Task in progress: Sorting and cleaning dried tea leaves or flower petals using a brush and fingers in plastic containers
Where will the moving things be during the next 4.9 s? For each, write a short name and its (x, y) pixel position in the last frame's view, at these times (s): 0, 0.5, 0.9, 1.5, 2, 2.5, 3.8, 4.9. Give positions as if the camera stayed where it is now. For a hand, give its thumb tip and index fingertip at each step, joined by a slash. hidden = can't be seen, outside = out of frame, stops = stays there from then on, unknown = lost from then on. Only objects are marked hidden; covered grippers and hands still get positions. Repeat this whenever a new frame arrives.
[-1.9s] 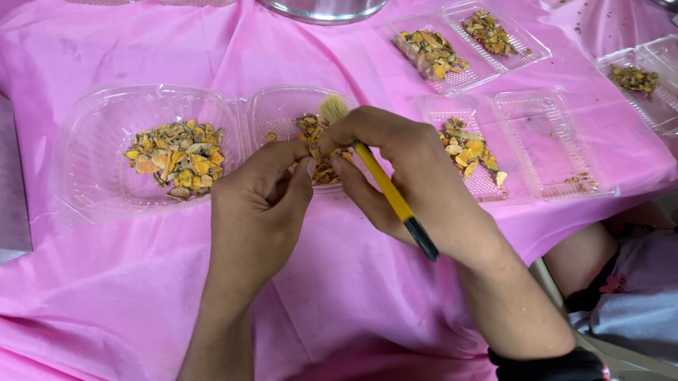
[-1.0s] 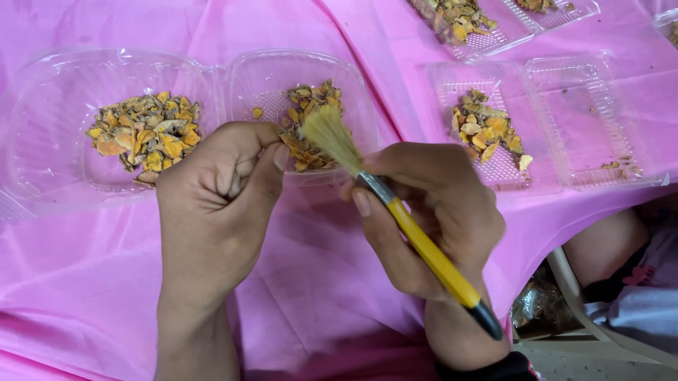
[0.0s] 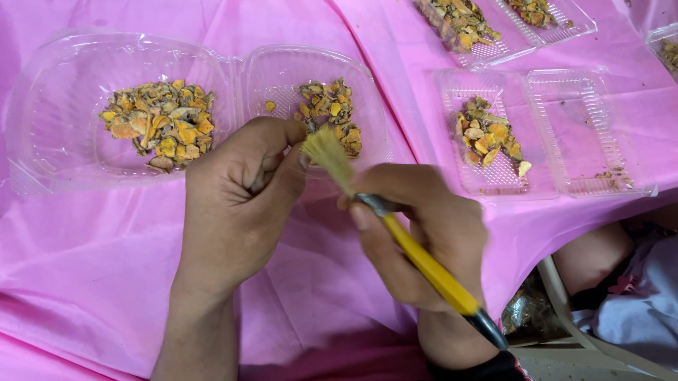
yellow-handled paintbrush: (400, 235) (388, 192) (403, 181) (483, 211) (458, 193) (432, 179) (399, 186) (430, 228)
elongated dried yellow slice: (326, 152) (340, 171) (352, 179) (331, 153) (333, 154) (347, 157) (343, 189) (318, 158)
left hand: (302, 152)/(315, 154) (328, 181)/(314, 206) (334, 185)/(353, 181) (311, 165)/(316, 161) (310, 172)/(322, 173) (326, 174)/(335, 158) (334, 192)/(341, 210) (309, 164)/(307, 183)
right hand: (361, 208)/(360, 189) (348, 178)/(338, 153) (366, 183)/(369, 167) (449, 186)/(495, 142) (407, 153)/(400, 150) (385, 145)/(370, 137) (351, 189)/(344, 161) (386, 210)/(412, 169)

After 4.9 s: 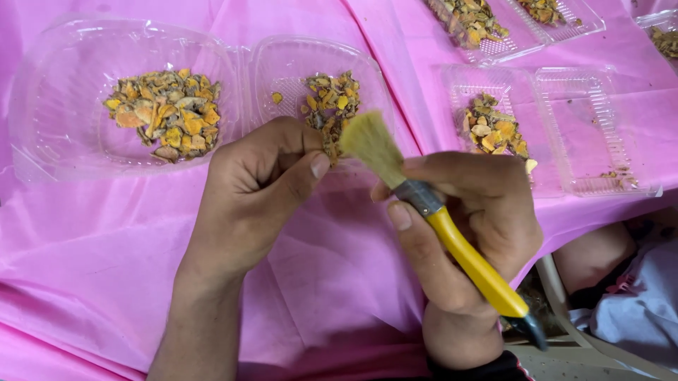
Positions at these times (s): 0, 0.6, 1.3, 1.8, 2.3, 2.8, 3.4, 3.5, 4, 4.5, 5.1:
yellow-handled paintbrush: (443, 224) (466, 226) (504, 168) (464, 119) (388, 110) (424, 123) (397, 163) (402, 158) (395, 179) (410, 232) (416, 264)
elongated dried yellow slice: (331, 151) (332, 153) (419, 157) hidden hidden hidden (469, 93) stops
dried orange slice: hidden hidden hidden hidden hidden (327, 131) (312, 170) (318, 169) (317, 168) (320, 160) (323, 150)
left hand: (319, 158)/(316, 177) (325, 161)/(324, 174) (354, 189)/(347, 185) (318, 173)/(303, 151) (317, 170)/(307, 161) (304, 155)/(305, 154) (302, 163)/(315, 165) (309, 174)/(319, 178) (301, 186)/(299, 196) (307, 167)/(311, 171) (312, 164)/(316, 174)
right hand: (399, 205)/(425, 165) (420, 206)/(439, 173) (429, 154)/(427, 151) (415, 107)/(383, 99) (376, 133)/(353, 135) (340, 124)/(336, 114) (318, 164)/(316, 162) (320, 161)/(322, 157) (344, 148)/(328, 135) (366, 200)/(369, 178) (361, 226)/(354, 218)

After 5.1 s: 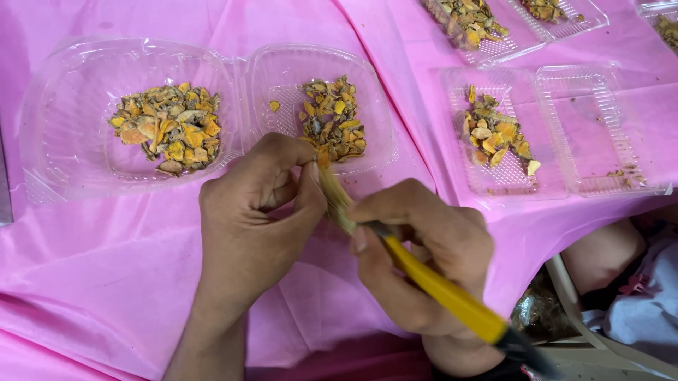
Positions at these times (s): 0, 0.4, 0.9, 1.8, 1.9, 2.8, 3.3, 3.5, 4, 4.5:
yellow-handled paintbrush: (416, 270) (436, 242) (429, 249) (425, 249) (403, 257) (415, 197) (425, 251) (418, 250) (435, 248) (403, 210)
dried orange slice: (322, 158) (323, 158) (323, 156) (321, 158) (324, 161) (350, 197) (321, 163) (318, 164) (310, 168) (345, 177)
left hand: (311, 171)/(315, 182) (308, 174)/(312, 181) (308, 174)/(312, 181) (308, 171)/(311, 181) (307, 179)/(312, 180) (334, 204)/(344, 216) (307, 176)/(315, 187) (305, 178)/(309, 190) (295, 176)/(296, 191) (332, 190)/(331, 205)
right hand: (360, 232)/(353, 226) (394, 201)/(409, 177) (390, 210)/(395, 185) (389, 212)/(404, 182) (356, 222)/(356, 208) (365, 189)/(364, 179) (381, 229)/(371, 215) (371, 233)/(386, 196) (381, 222)/(386, 198) (346, 187)/(348, 190)

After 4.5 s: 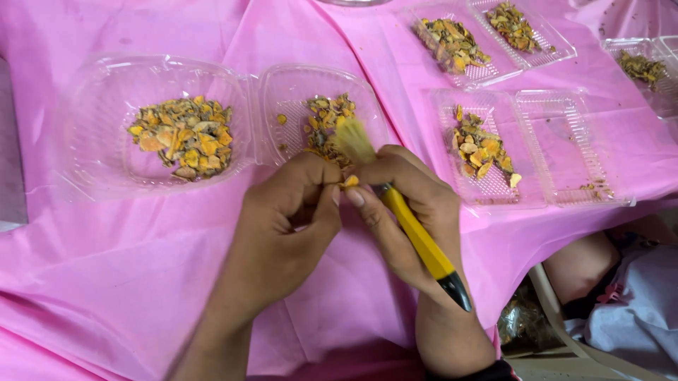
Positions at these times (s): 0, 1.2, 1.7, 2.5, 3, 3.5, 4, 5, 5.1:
yellow-handled paintbrush: (402, 211) (340, 91) (353, 86) (385, 136) (404, 230) (450, 225) (437, 244) (447, 250) (422, 263)
left hand: (336, 195)/(337, 207) (303, 173)/(297, 176) (314, 184)/(295, 172) (324, 183)/(321, 200) (300, 180)/(289, 191) (317, 180)/(309, 202) (327, 176)/(319, 199) (321, 192)/(324, 200) (319, 194)/(327, 198)
right hand: (352, 190)/(352, 193) (325, 110)/(294, 100) (334, 95)/(328, 96) (310, 167)/(320, 169) (345, 210)/(339, 179) (407, 204)/(424, 177) (392, 217)/(379, 212) (405, 225)/(421, 200) (375, 226)/(370, 216)

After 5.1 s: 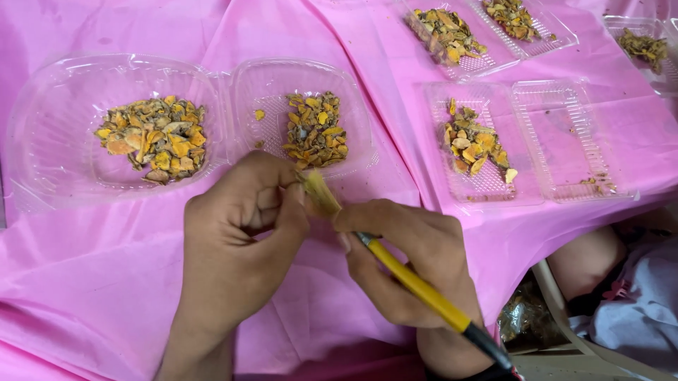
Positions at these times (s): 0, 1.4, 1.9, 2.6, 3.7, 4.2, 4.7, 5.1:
yellow-handled paintbrush: (400, 271) (402, 224) (380, 266) (388, 250) (415, 97) (328, 90) (359, 127) (364, 163)
small dried brownish slice: (301, 177) (316, 194) (308, 189) (297, 183) hidden hidden hidden hidden
dried yellow slice: hidden hidden hidden hidden hidden hidden (281, 138) (289, 158)
left hand: (295, 197)/(302, 201) (313, 200)/(302, 216) (296, 196)/(312, 197) (290, 187)/(289, 205) (299, 186)/(289, 168) (290, 182)/(283, 184) (272, 170)/(276, 166) (284, 176)/(286, 186)
right hand: (351, 232)/(346, 221) (350, 194)/(337, 175) (338, 246)/(333, 219) (356, 229)/(337, 216) (378, 82)/(361, 84) (313, 102)/(303, 103) (284, 132)/(284, 125) (292, 155)/(292, 155)

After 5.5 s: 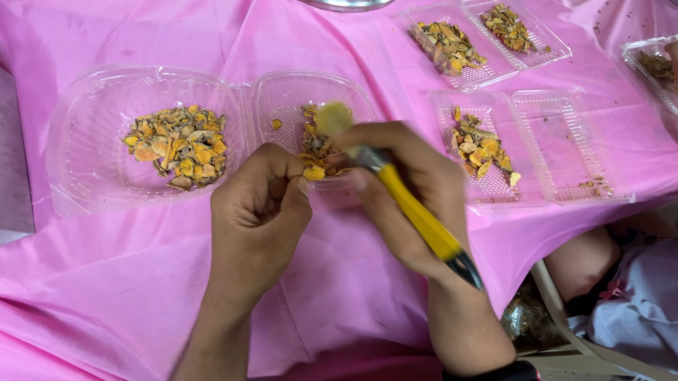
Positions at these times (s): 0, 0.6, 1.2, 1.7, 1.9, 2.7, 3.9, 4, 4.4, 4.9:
yellow-handled paintbrush: (402, 195) (406, 240) (413, 243) (391, 205) (401, 205) (413, 216) (404, 219) (422, 220) (543, 151) (365, 132)
dried yellow slice: (314, 173) (309, 171) (317, 173) (341, 189) (351, 189) (347, 189) (344, 188) (354, 190) hidden hidden
left hand: (303, 182)/(298, 201) (300, 181)/(302, 197) (308, 184)/(308, 199) (331, 199)/(328, 215) (346, 197)/(347, 200) (334, 198)/(335, 211) (342, 201)/(342, 207) (346, 202)/(343, 212) (319, 189)/(312, 180) (313, 188)/(308, 191)
right hand: (350, 171)/(344, 137) (369, 221)/(370, 203) (385, 222)/(368, 207) (347, 199)/(362, 178) (365, 196)/(367, 185) (375, 192)/(375, 178) (355, 195)/(348, 180) (360, 195)/(368, 190) (507, 124)/(486, 127) (340, 152)/(330, 145)

